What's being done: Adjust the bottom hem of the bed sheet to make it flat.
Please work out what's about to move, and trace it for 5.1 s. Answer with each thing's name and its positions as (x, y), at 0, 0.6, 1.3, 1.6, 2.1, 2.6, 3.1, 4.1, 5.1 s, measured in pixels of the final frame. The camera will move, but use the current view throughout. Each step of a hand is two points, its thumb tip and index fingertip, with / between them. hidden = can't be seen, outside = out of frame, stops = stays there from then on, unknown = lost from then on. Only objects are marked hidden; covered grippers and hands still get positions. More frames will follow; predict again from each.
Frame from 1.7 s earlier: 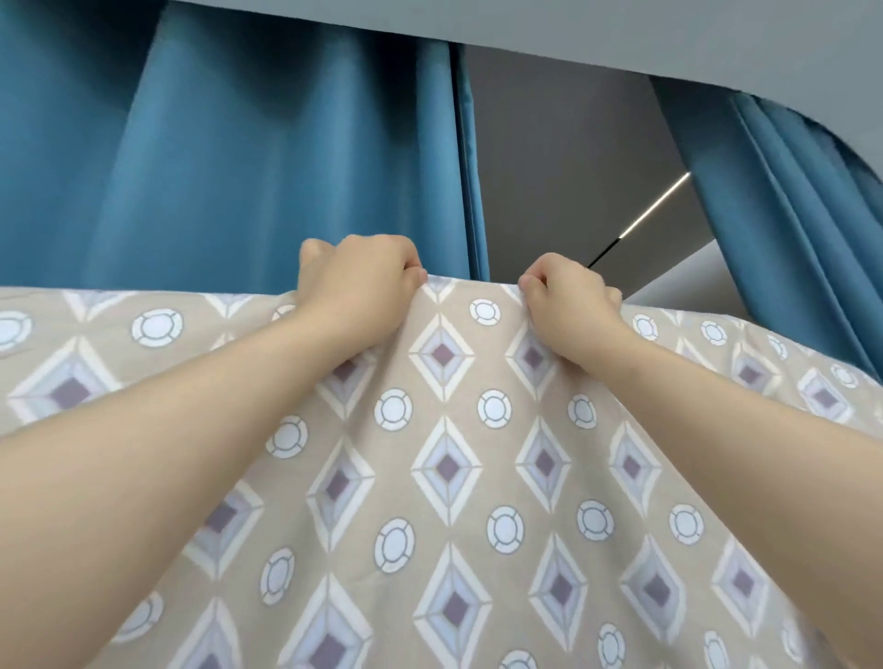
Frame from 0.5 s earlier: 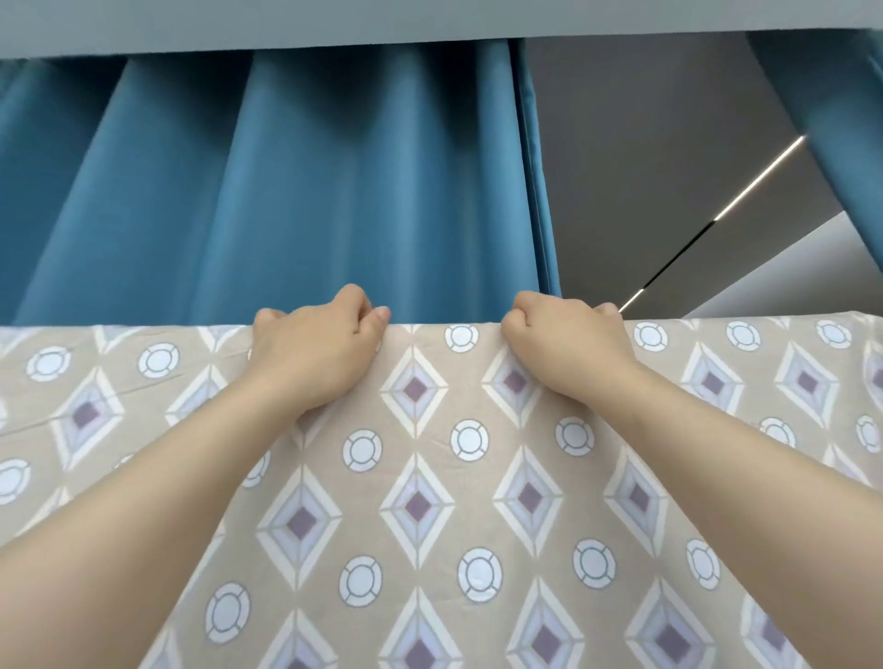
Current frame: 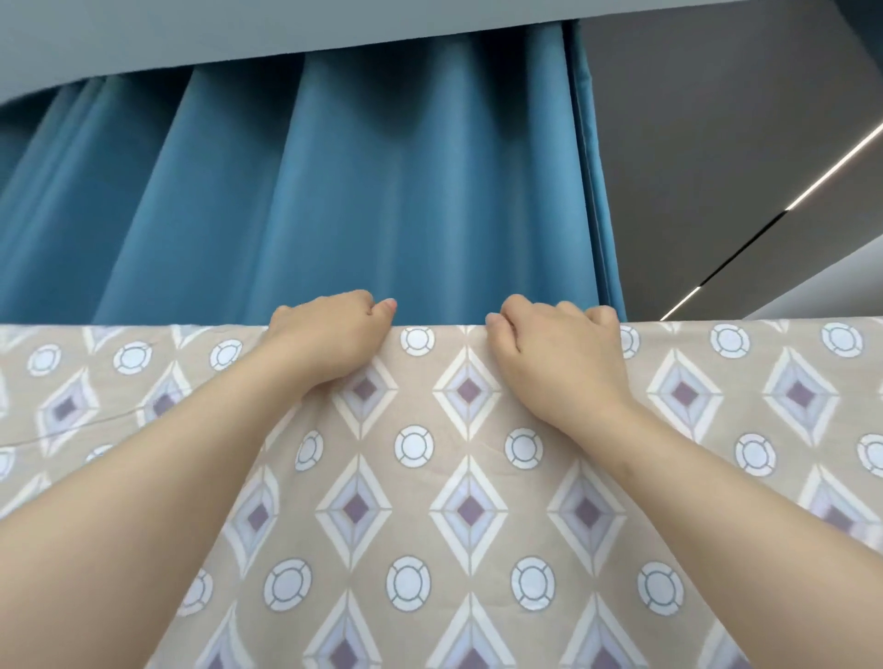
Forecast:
beige diamond-patterned bed sheet: (448, 503) (389, 511) (292, 499) (285, 496) (284, 496) (275, 493) (247, 496) (202, 494) (146, 503)
left hand: (387, 291)/(370, 337) (272, 306)/(271, 335) (264, 283)/(267, 305) (274, 285)/(255, 312) (255, 290)/(248, 322) (256, 297)/(266, 319) (200, 290)/(191, 324) (177, 298)/(148, 322) (119, 295)/(140, 317)
right hand: (505, 292)/(518, 329) (468, 313)/(478, 328) (374, 284)/(372, 313) (375, 284)/(388, 304) (363, 284)/(377, 311) (327, 282)/(333, 309) (295, 293)/(327, 320) (280, 289)/(305, 306) (173, 296)/(188, 311)

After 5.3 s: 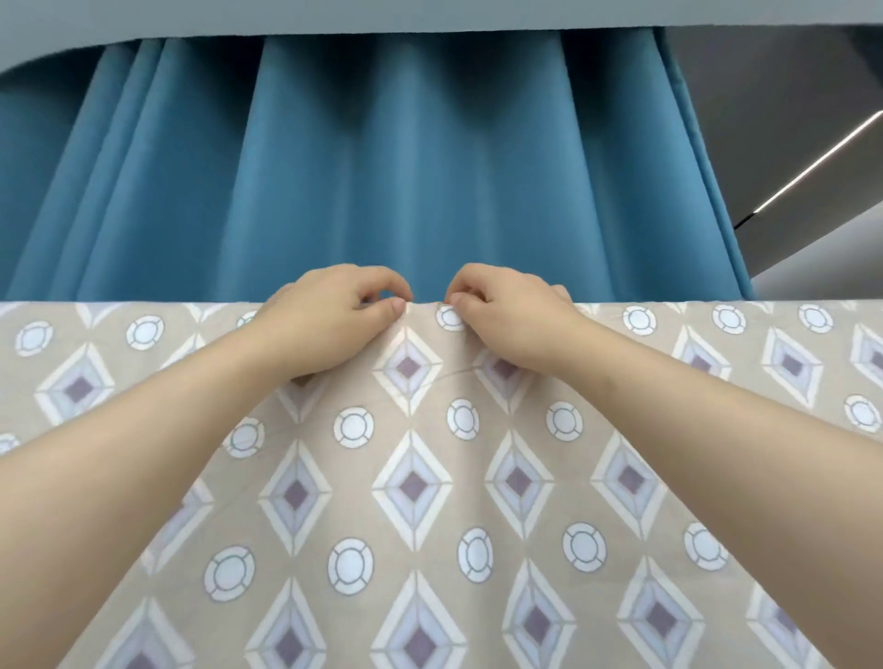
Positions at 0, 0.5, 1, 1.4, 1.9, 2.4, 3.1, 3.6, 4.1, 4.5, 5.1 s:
beige diamond-patterned bed sheet: (441, 490) (376, 500) (388, 481) (313, 484) (305, 492) (278, 487) (283, 492) (253, 501) (209, 504) (84, 504) outside
left hand: (404, 289)/(417, 301) (330, 285)/(324, 307) (352, 279)/(321, 300) (259, 292)/(260, 318) (255, 292)/(258, 307) (171, 288)/(160, 328) (185, 270)/(166, 300) (123, 271)/(131, 312) (95, 264)/(85, 312) (21, 273)/(46, 306) outside
right hand: (459, 278)/(443, 301) (444, 293)/(441, 318) (465, 268)/(469, 284) (381, 285)/(400, 317) (353, 309)/(365, 307) (323, 290)/(354, 320) (342, 257)/(362, 298) (270, 297)/(278, 294) (267, 275)/(293, 304) (122, 274)/(152, 297) (143, 263)/(136, 290)

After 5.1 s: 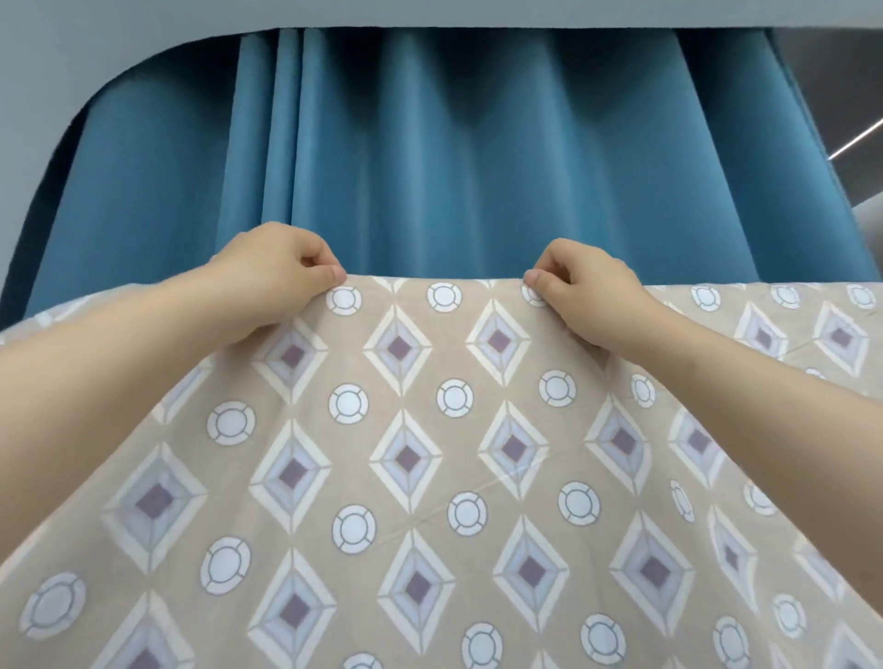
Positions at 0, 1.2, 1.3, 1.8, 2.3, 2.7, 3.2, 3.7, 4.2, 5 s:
beige diamond-patterned bed sheet: (441, 476) (445, 469) (436, 472) (371, 469) (306, 483) (290, 475) (249, 497) (212, 496) (247, 497) (269, 496)
left hand: (345, 262)/(342, 282) (297, 260)/(304, 284) (290, 254)/(297, 278) (269, 259)/(239, 295) (109, 278)/(127, 297) (105, 256)/(113, 275) (6, 328)/(50, 343) outside (17, 401)/(6, 428) (49, 300)/(35, 318)
right hand: (527, 263)/(541, 287) (446, 247)/(456, 292) (432, 243)/(433, 285) (368, 251)/(371, 283) (331, 257)/(338, 286) (339, 253)/(324, 273) (242, 269)/(258, 284) (225, 271)/(255, 278) (239, 283)/(270, 291) (257, 259)/(264, 278)

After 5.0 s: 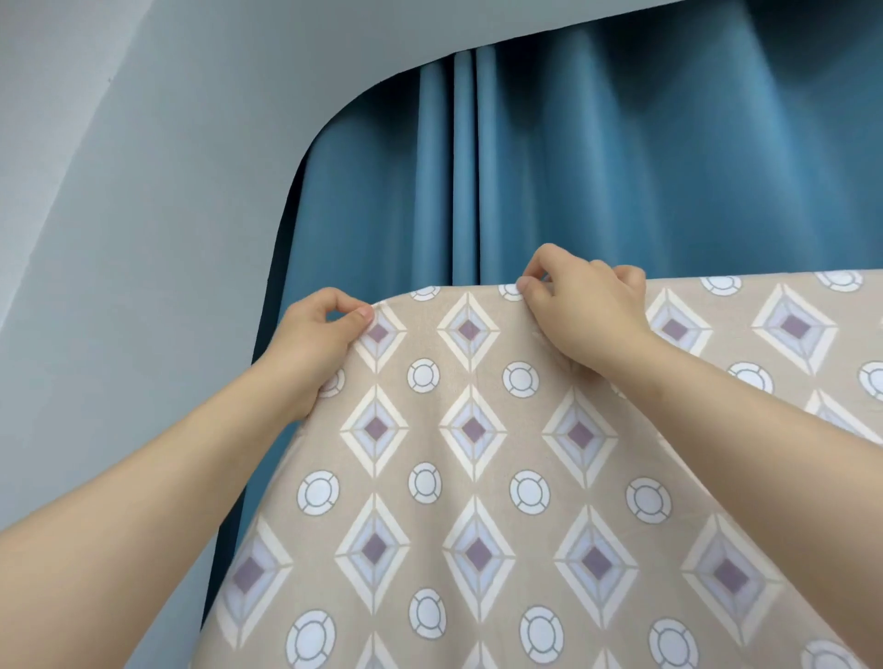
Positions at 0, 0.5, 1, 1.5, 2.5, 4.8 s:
beige diamond-patterned bed sheet: (552, 476) (546, 497) (543, 497) (575, 530) (650, 633) hidden
left hand: (370, 300)/(370, 314) (372, 306)/(389, 340) (373, 303)/(376, 326) (379, 397)/(369, 375) outside unknown
right hand: (532, 258)/(527, 276) (538, 274)/(537, 290) (545, 267)/(532, 287) (517, 348)/(506, 308) outside outside

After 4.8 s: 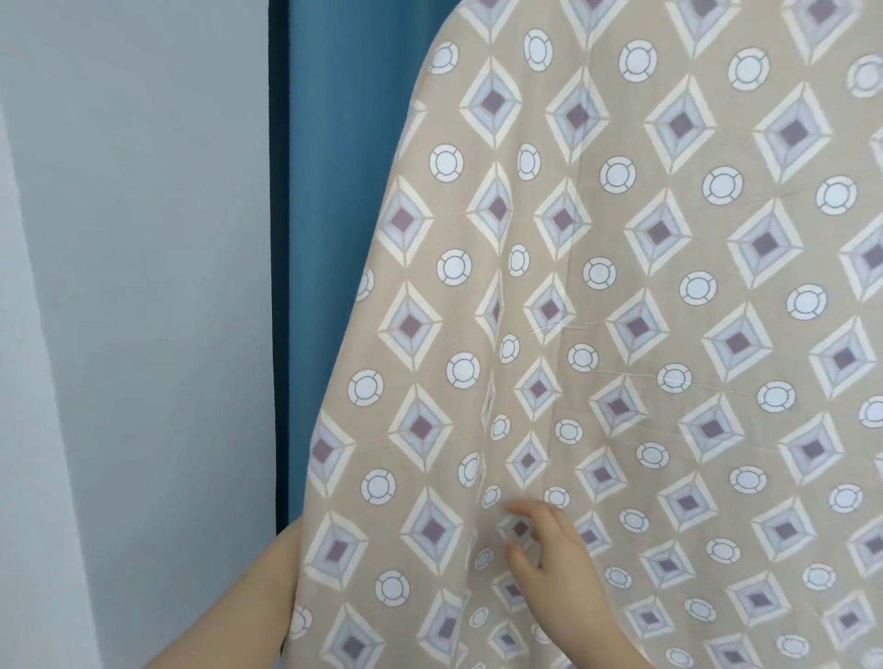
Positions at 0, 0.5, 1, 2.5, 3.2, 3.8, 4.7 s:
beige diamond-patterned bed sheet: hidden hidden (567, 419) (515, 562) (503, 573) stops
right hand: (504, 537)/(497, 511) (465, 561)/(455, 523) (478, 597)/(469, 568) outside outside outside outside

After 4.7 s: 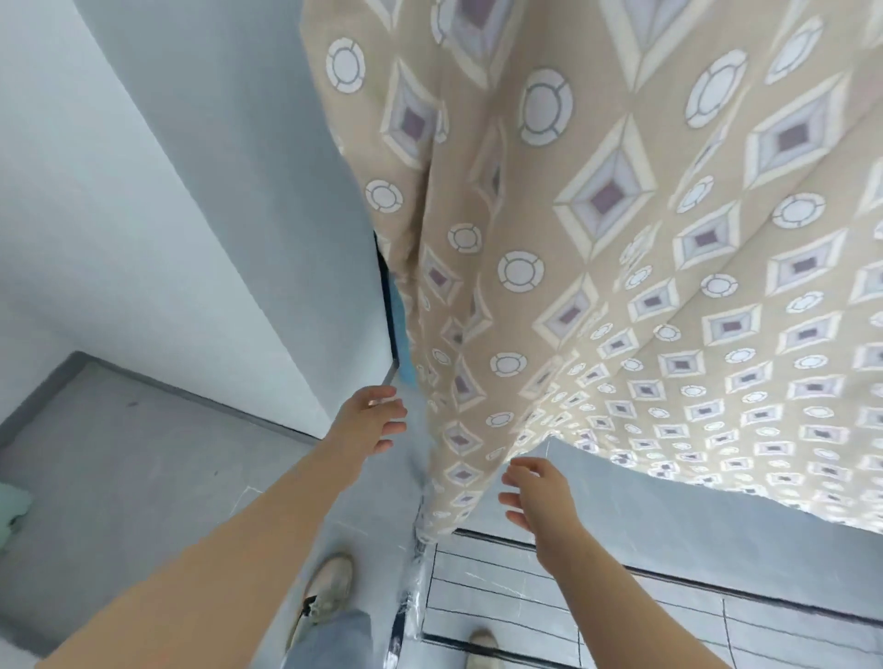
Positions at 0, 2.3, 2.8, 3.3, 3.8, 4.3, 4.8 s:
beige diamond-patterned bed sheet: (628, 241) (753, 305) (748, 294) (688, 248) (652, 241) (623, 239) (619, 233)
left hand: (399, 402)/(399, 390) (509, 370)/(504, 363) (504, 354)/(515, 339) (371, 326)/(383, 268) (340, 341)/(336, 348) (364, 382)/(350, 388) (370, 403)/(360, 406)
right hand: (511, 467)/(505, 459) (563, 443)/(546, 445) (528, 444)/(506, 441) (467, 430)/(444, 433) (425, 418)/(405, 418) (406, 399)/(391, 399) (405, 390)/(393, 385)

